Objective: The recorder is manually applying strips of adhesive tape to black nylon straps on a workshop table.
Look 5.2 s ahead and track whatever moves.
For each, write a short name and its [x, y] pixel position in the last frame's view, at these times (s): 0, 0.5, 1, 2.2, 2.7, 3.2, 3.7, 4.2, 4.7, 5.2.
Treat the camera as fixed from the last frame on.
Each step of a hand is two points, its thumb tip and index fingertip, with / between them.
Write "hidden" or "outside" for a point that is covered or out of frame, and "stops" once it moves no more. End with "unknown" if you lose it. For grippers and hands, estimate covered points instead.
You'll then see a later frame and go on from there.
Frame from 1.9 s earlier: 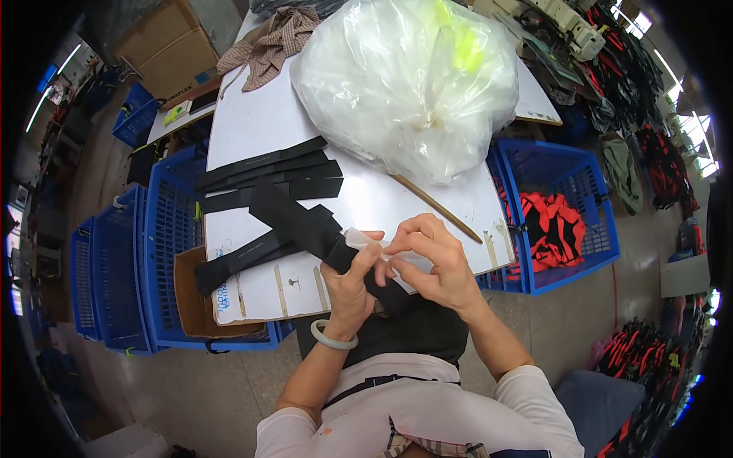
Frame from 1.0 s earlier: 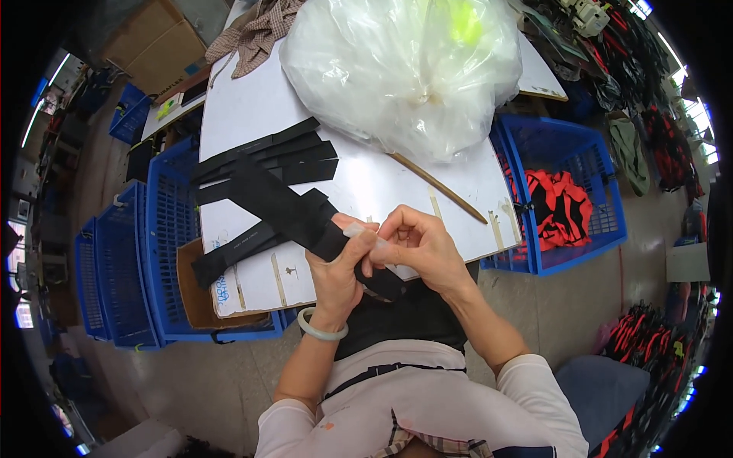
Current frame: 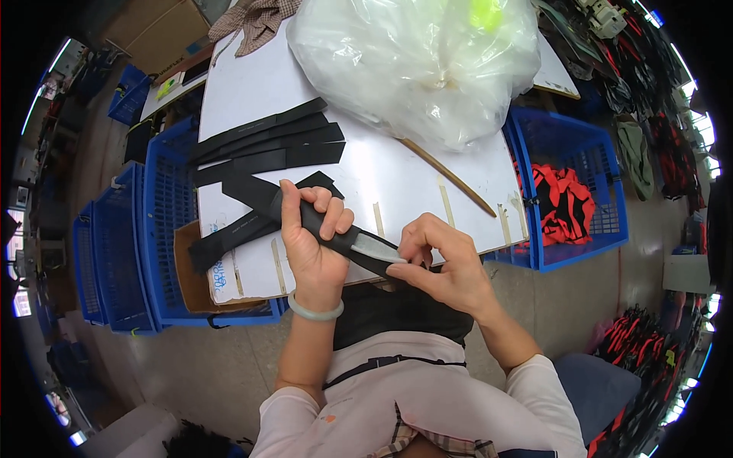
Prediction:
black nylon strap: [317, 221] [317, 222] [316, 222] [342, 209] [333, 216] [322, 208] [395, 245] [392, 246] [396, 244] [401, 246]
left hand: [278, 185]/[308, 203] [278, 185]/[308, 205] [271, 185]/[299, 205] [420, 239]/[380, 239] [397, 241]/[368, 251] [276, 183]/[318, 183] [424, 284]/[435, 247] unknown
right hand: [388, 271]/[408, 259] [379, 262]/[381, 249] [356, 279]/[355, 248] [376, 270]/[374, 255] [369, 285]/[368, 244] [387, 240]/[387, 225] [450, 250]/[449, 236] [469, 258]/[472, 239] stops

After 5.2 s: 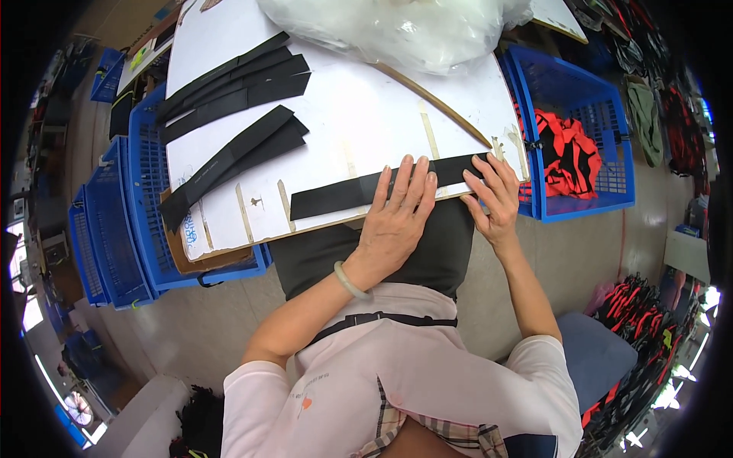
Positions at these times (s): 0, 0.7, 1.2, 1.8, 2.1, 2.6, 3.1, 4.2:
black nylon strap: [387, 187] [397, 187] [276, 168] [251, 165] [227, 171] stops
black nylon strap: [235, 102] [235, 102] [235, 102] [224, 94] [206, 152] [272, 140] [282, 110] [295, 152]
left hand: [420, 217]/[431, 178] [432, 206]/[436, 171] [244, 186]/[241, 151] [263, 173]/[224, 143] [202, 145]/[213, 119] [272, 129]/[293, 126] [255, 89]/[288, 90] [301, 131]/[311, 156]
right hand: [466, 197]/[470, 175] [330, 206]/[321, 189] [378, 62]/[373, 61] [252, 99]/[248, 96] [273, 146]/[259, 130] [343, 171]/[349, 174] [343, 160]/[357, 131] [422, 39]/[448, 34]

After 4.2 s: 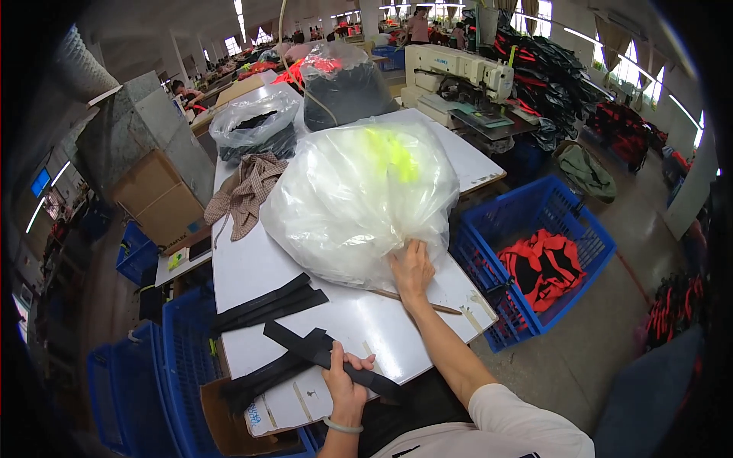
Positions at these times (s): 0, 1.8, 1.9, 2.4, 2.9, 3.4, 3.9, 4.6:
black nylon strap: [332, 357] [331, 356] [331, 356] [316, 359] [313, 362] [307, 359] stops
translucent white strip: hidden [378, 371] [380, 370] [365, 368] [358, 375] [350, 373] [344, 376] hidden
left hand: [334, 343]/[344, 358] [308, 335]/[331, 348] [308, 336]/[331, 349] [285, 338]/[308, 349] [281, 343]/[308, 354] [284, 343]/[312, 355] [290, 340]/[316, 350] [279, 342]/[303, 351]
right hand: [394, 256]/[408, 246] [389, 373]/[395, 367] [387, 372]/[394, 365] [386, 379]/[387, 369] [373, 385]/[372, 372] [357, 378]/[356, 370] [350, 374]/[349, 365] [356, 399]/[341, 374]

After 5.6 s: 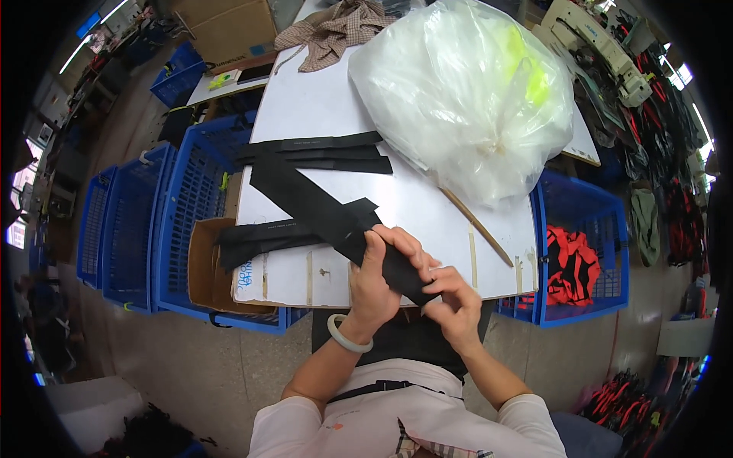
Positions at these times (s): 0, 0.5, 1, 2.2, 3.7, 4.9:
black nylon strap: [341, 227] [427, 285] [421, 281] [426, 281] [427, 279] [294, 213]
left hand: [361, 231]/[404, 254] [444, 336]/[457, 304] [431, 319]/[455, 281] [452, 306]/[460, 281] [445, 303]/[462, 280] [328, 239]/[322, 213]
right hand: [420, 306]/[429, 290] [465, 289]/[466, 277] [474, 303]/[477, 283] [469, 300]/[473, 283] [507, 270]/[515, 270] [324, 142]/[325, 134]

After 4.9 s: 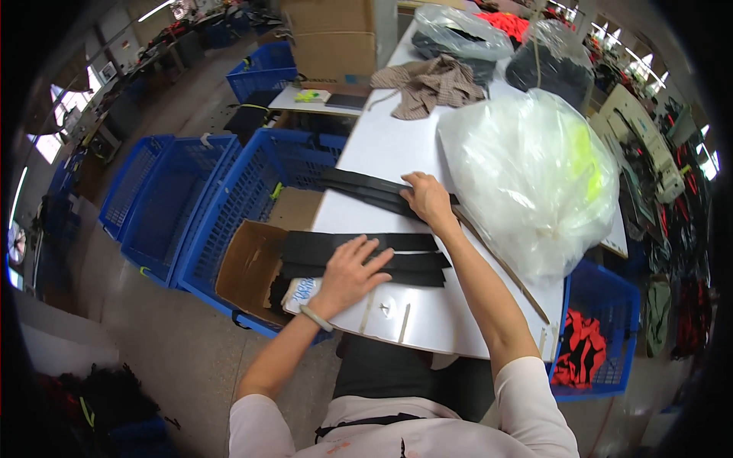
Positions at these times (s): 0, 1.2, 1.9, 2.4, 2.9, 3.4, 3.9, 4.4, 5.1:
black nylon strap: [384, 200] [413, 249] [421, 246] [408, 246] [441, 263] [446, 272] [440, 291] stops
left hand: [389, 278]/[390, 253] [428, 249]/[436, 248] [432, 225]/[450, 237] [427, 246]/[443, 265] [440, 246]/[456, 268] [461, 258]/[458, 284] [452, 274]/[450, 297] [453, 285]/[450, 307] [461, 283]/[456, 295]
right hand: [404, 190]/[405, 183] [454, 285]/[461, 288] [452, 281]/[456, 291] [447, 295]/[446, 282] [457, 311]/[470, 303] [458, 320]/[466, 315] [510, 232]/[517, 244] [517, 223]/[513, 226] [540, 261]/[546, 268]

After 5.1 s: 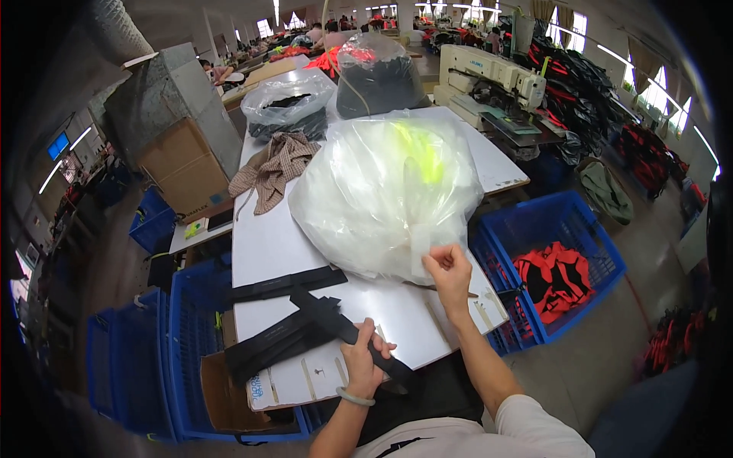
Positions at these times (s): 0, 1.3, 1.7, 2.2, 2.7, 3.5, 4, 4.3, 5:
black nylon strap: [353, 335] [348, 340] [329, 344] [320, 345] [323, 346] [321, 349] [310, 346] stops
translucent white strip: [420, 254] [377, 334] [382, 352] [371, 360] [372, 359] [362, 363] [359, 361] [353, 360] hidden
left hand: [367, 320]/[370, 331] [380, 333]/[378, 331] [305, 320]/[326, 335] [291, 325]/[319, 340] [290, 325]/[318, 339] [284, 329]/[313, 340] stops
right hand: [427, 259]/[435, 260] [386, 336]/[390, 326] [386, 354]/[392, 350] [371, 365]/[388, 359] [390, 363]/[393, 357] [380, 371]/[382, 367] [370, 370]/[375, 362] [359, 368]/[364, 359] [355, 393]/[348, 368]

